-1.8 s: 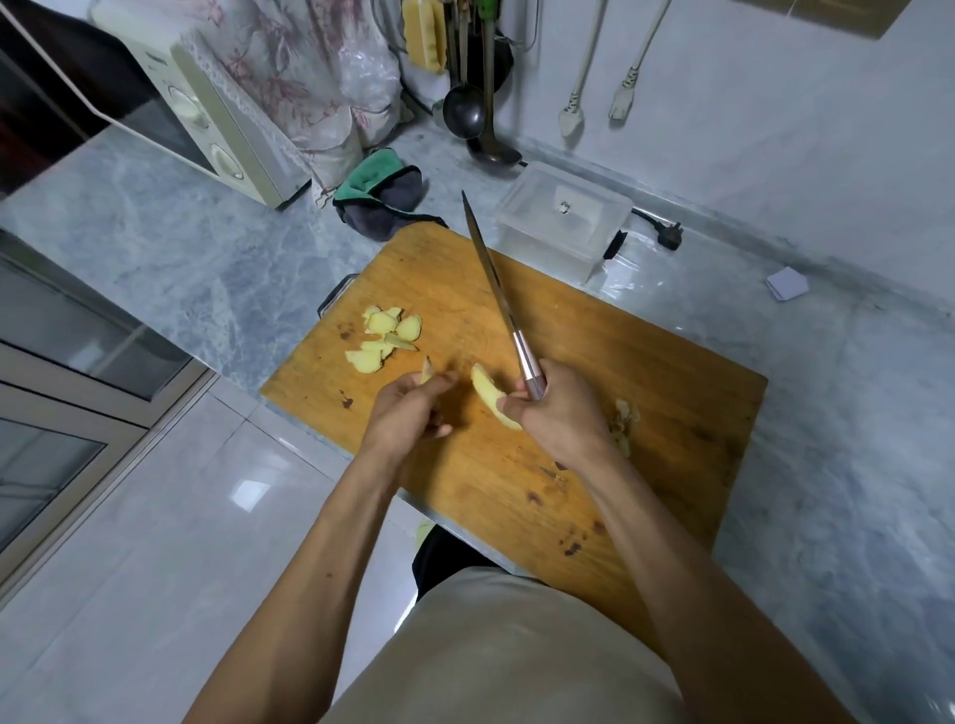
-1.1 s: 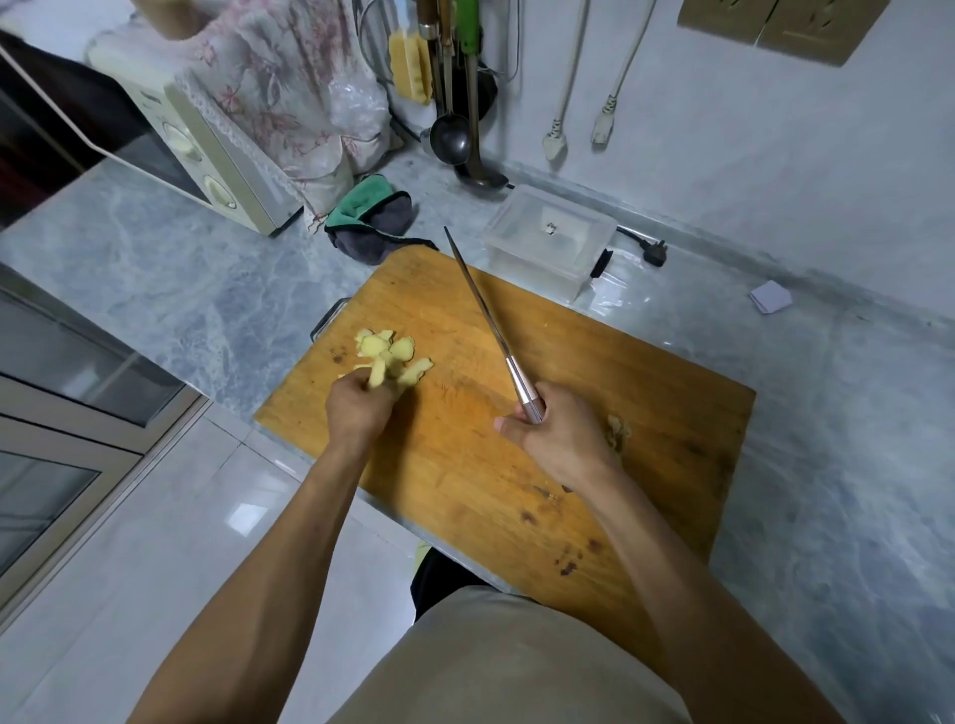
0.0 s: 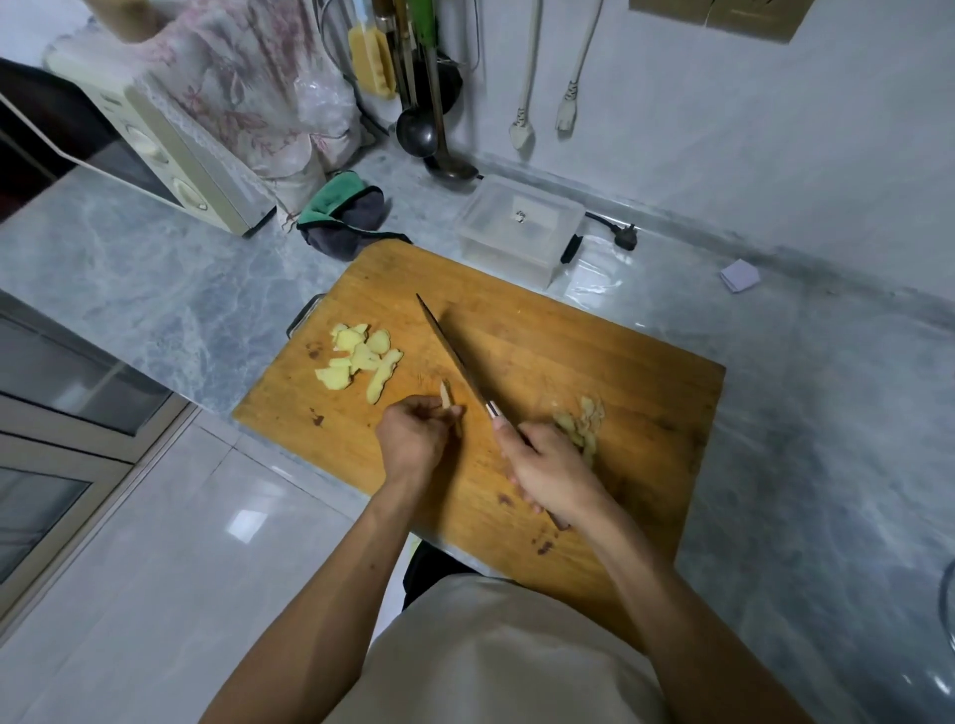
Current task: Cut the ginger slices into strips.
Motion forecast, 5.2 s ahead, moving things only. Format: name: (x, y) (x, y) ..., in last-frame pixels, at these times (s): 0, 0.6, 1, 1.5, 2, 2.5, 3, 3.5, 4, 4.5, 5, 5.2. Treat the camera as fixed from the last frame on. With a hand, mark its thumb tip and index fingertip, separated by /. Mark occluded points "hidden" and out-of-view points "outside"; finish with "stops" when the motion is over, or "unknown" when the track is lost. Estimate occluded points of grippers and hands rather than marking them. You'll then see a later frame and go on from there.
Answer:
kitchen cleaver with patterned blade: (470, 381) (467, 390) (472, 398) (471, 398) (473, 397) (469, 398) (469, 392) (467, 393) (465, 397) stops
right hand: (494, 415)/(504, 462) (505, 412)/(513, 466) (509, 423)/(517, 479) (506, 423)/(512, 481) (507, 422)/(513, 479) (505, 423)/(510, 484) (501, 417)/(508, 479) (498, 418)/(505, 480) (496, 427)/(501, 483) (490, 430)/(497, 489) (500, 421)/(506, 483) (498, 426)/(505, 486)

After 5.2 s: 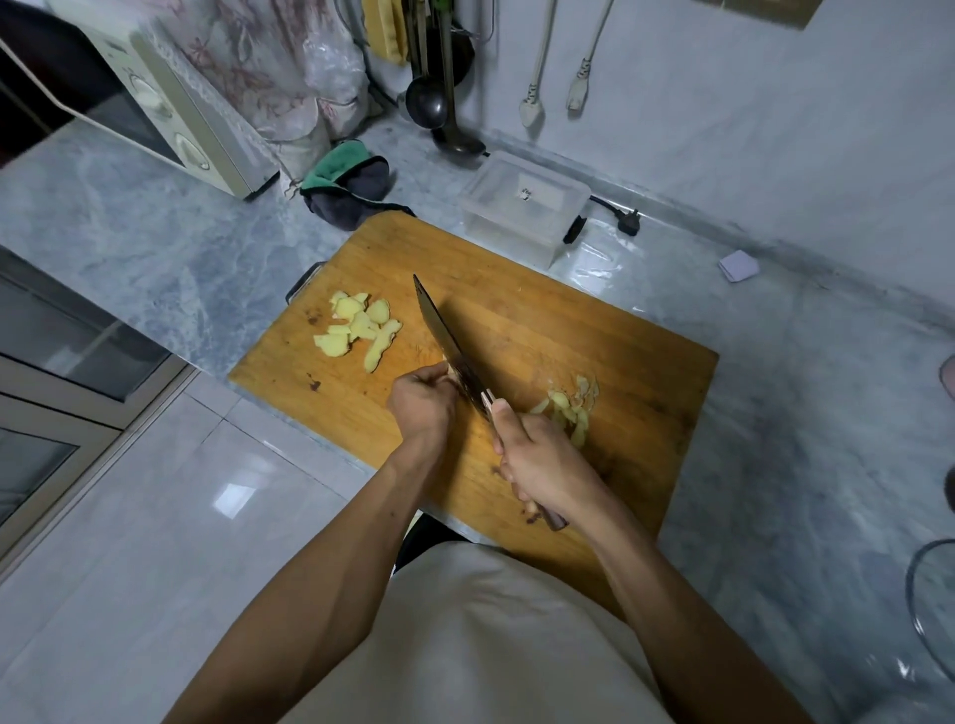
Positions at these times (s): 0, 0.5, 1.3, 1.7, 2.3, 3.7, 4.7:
kitchen cleaver with patterned blade: (463, 369) (462, 370) (487, 363) (477, 365) (460, 362) (467, 347) (450, 363)
thick ginger piece: (454, 375) (456, 373) (453, 374) (452, 371) (447, 366) (434, 360) (431, 364)
left hand: (448, 383)/(453, 369) (445, 385)/(450, 368) (447, 384)/(438, 371) (460, 370)/(446, 371) (445, 378)/(442, 374) (434, 372)/(436, 371) (425, 387)/(437, 377)
right hand: (495, 394)/(499, 453) (494, 396)/(498, 456) (518, 387)/(514, 440) (510, 394)/(510, 445) (495, 391)/(500, 446) (502, 373)/(504, 426) (487, 387)/(497, 442)

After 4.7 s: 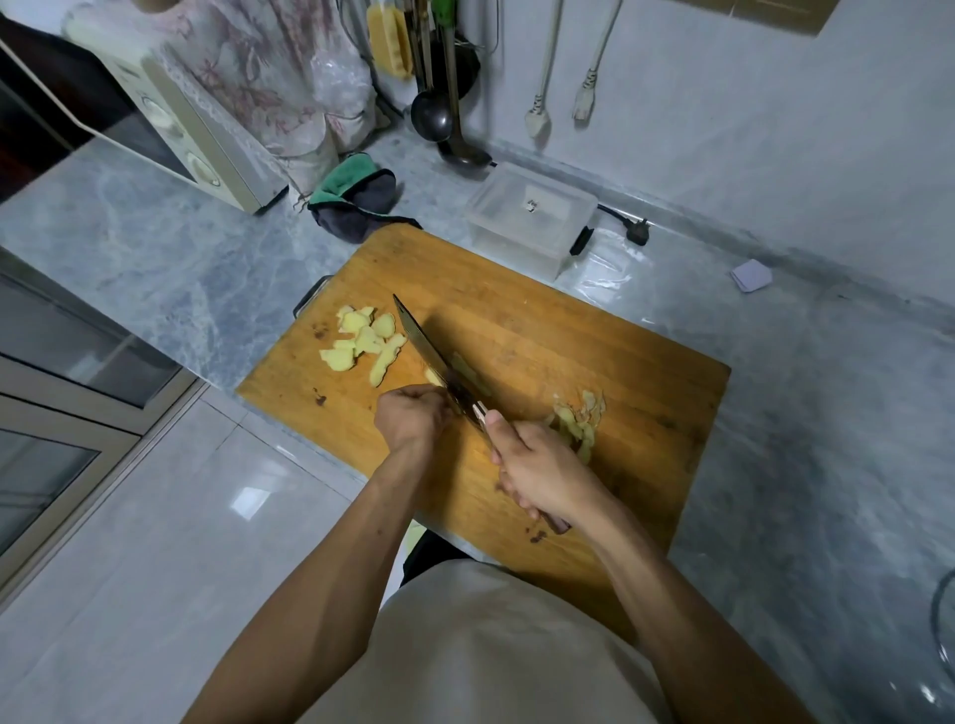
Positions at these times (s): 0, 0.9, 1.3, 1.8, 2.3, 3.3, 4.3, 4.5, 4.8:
right hand: (489, 407)/(499, 462) (489, 417)/(496, 478) (481, 421)/(491, 483) (479, 412)/(489, 474) (485, 408)/(493, 464) (474, 418)/(478, 474) (485, 422)/(490, 484) (482, 421)/(486, 481) (475, 405)/(478, 468)

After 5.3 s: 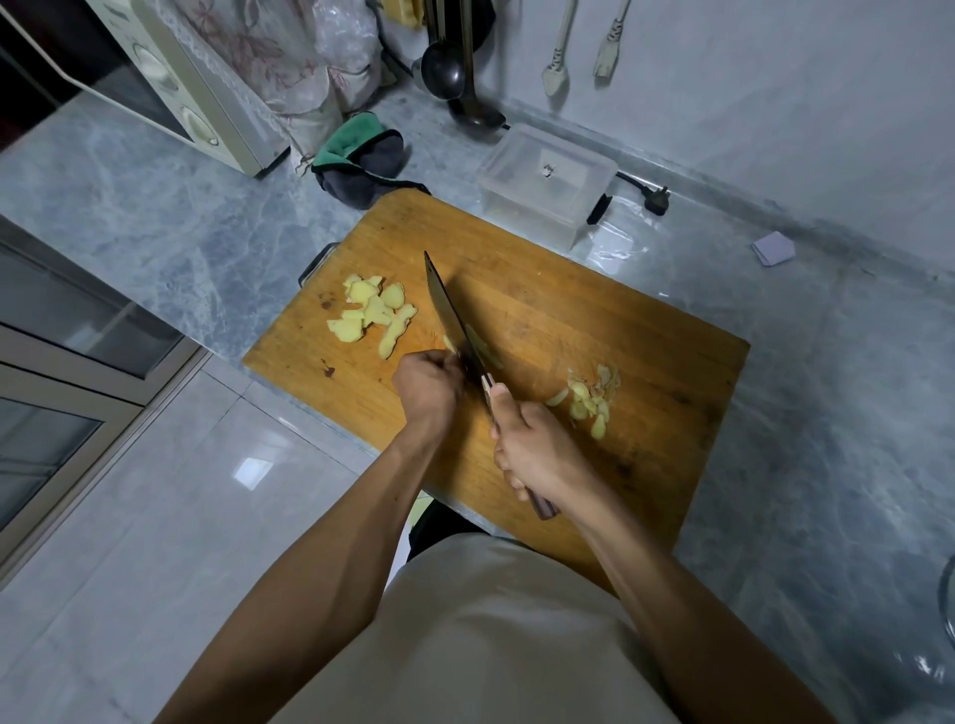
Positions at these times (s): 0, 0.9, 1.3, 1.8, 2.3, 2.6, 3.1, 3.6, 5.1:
kitchen cleaver with patterned blade: (466, 349) (465, 353) (495, 352) (487, 359) (477, 368) (477, 366) (472, 368) (469, 371) (456, 353)
thick ginger piece: (452, 349) (452, 351) (455, 360) (448, 371) (446, 366) (445, 363) (449, 369) (448, 369) (437, 356)
left hand: (448, 360)/(467, 370) (444, 362)/(463, 365) (443, 361)/(455, 365) (443, 368)/(445, 373) (441, 371)/(439, 361) (440, 372)/(442, 370) (446, 375)/(446, 371) (443, 375)/(440, 368) (428, 378)/(441, 380)
right hand: (494, 380)/(498, 443) (494, 385)/(497, 438) (531, 383)/(526, 435) (523, 389)/(523, 443) (512, 396)/(514, 449) (513, 397)/(513, 450) (506, 401)/(506, 454) (503, 401)/(504, 455) (484, 383)/(486, 436)

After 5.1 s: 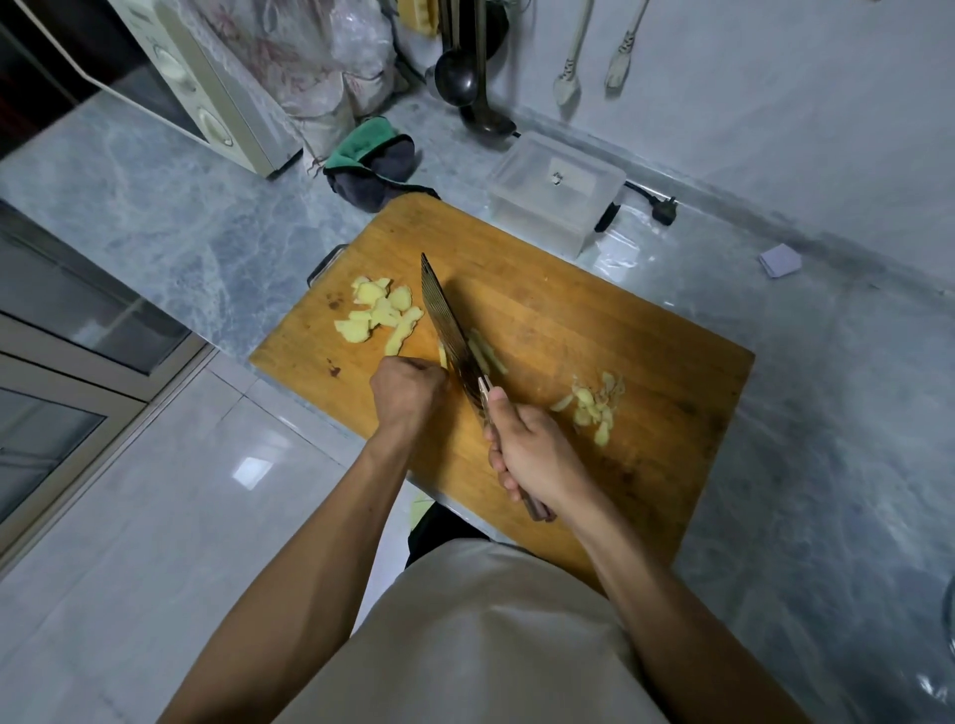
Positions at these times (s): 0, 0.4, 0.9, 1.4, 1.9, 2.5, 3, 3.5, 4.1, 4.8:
left hand: (434, 380)/(446, 383) (434, 380)/(451, 374) (436, 379)/(451, 374) (435, 379)/(452, 373) (440, 380)/(458, 373) (445, 372)/(459, 373) (445, 369)/(457, 369) (443, 367)/(454, 370) (446, 368)/(458, 370) (432, 382)/(433, 356)

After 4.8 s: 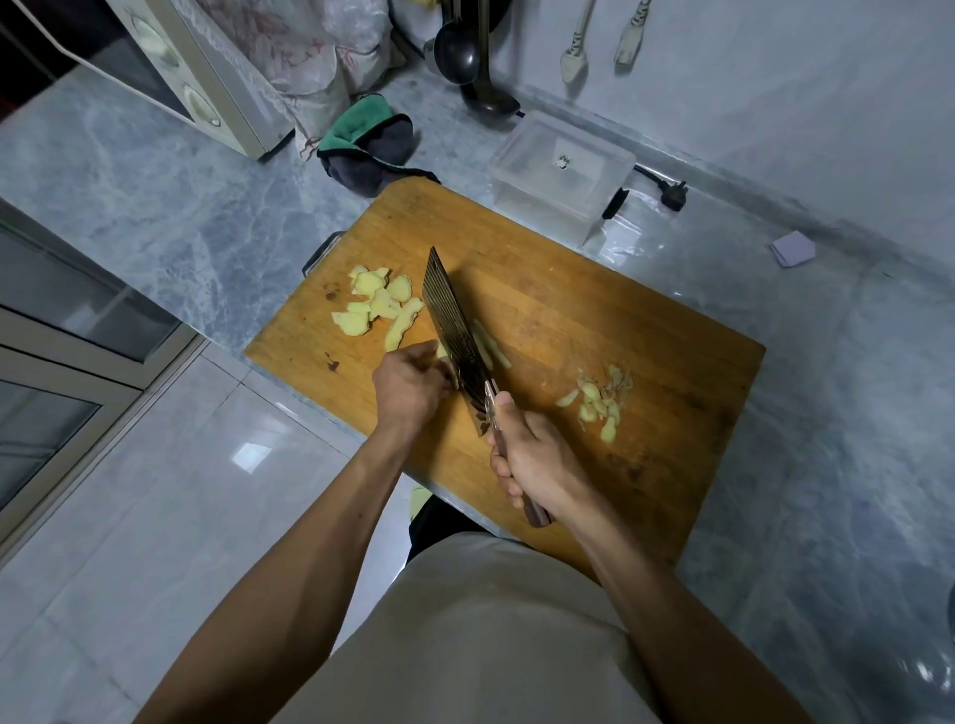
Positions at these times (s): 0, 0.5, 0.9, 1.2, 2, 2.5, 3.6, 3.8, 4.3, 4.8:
kitchen cleaver with patterned blade: (464, 355) (457, 357) (453, 352) (453, 357) (442, 353) (452, 359) (494, 350) (502, 349) (496, 355) (476, 407)
thick ginger piece: (443, 354) (441, 357) (440, 356) (438, 357) (438, 358) (444, 365) (421, 381) (421, 381) (421, 381) hidden
left hand: (434, 377)/(434, 350) (438, 365)/(431, 348) (441, 368)/(431, 350) (434, 372)/(439, 351) (431, 373)/(438, 352) (430, 379)/(446, 356) (406, 350)/(413, 311) (447, 386)/(456, 356) (383, 318)/(390, 302) (435, 365)/(469, 345)
right hand: (498, 391)/(492, 441) (489, 391)/(488, 443) (482, 389)/(483, 446) (485, 390)/(487, 445) (471, 391)/(475, 452) (479, 399)/(477, 460) (531, 380)/(520, 438) (544, 379)/(532, 441) (529, 409)/(556, 414) (490, 451)/(528, 432)

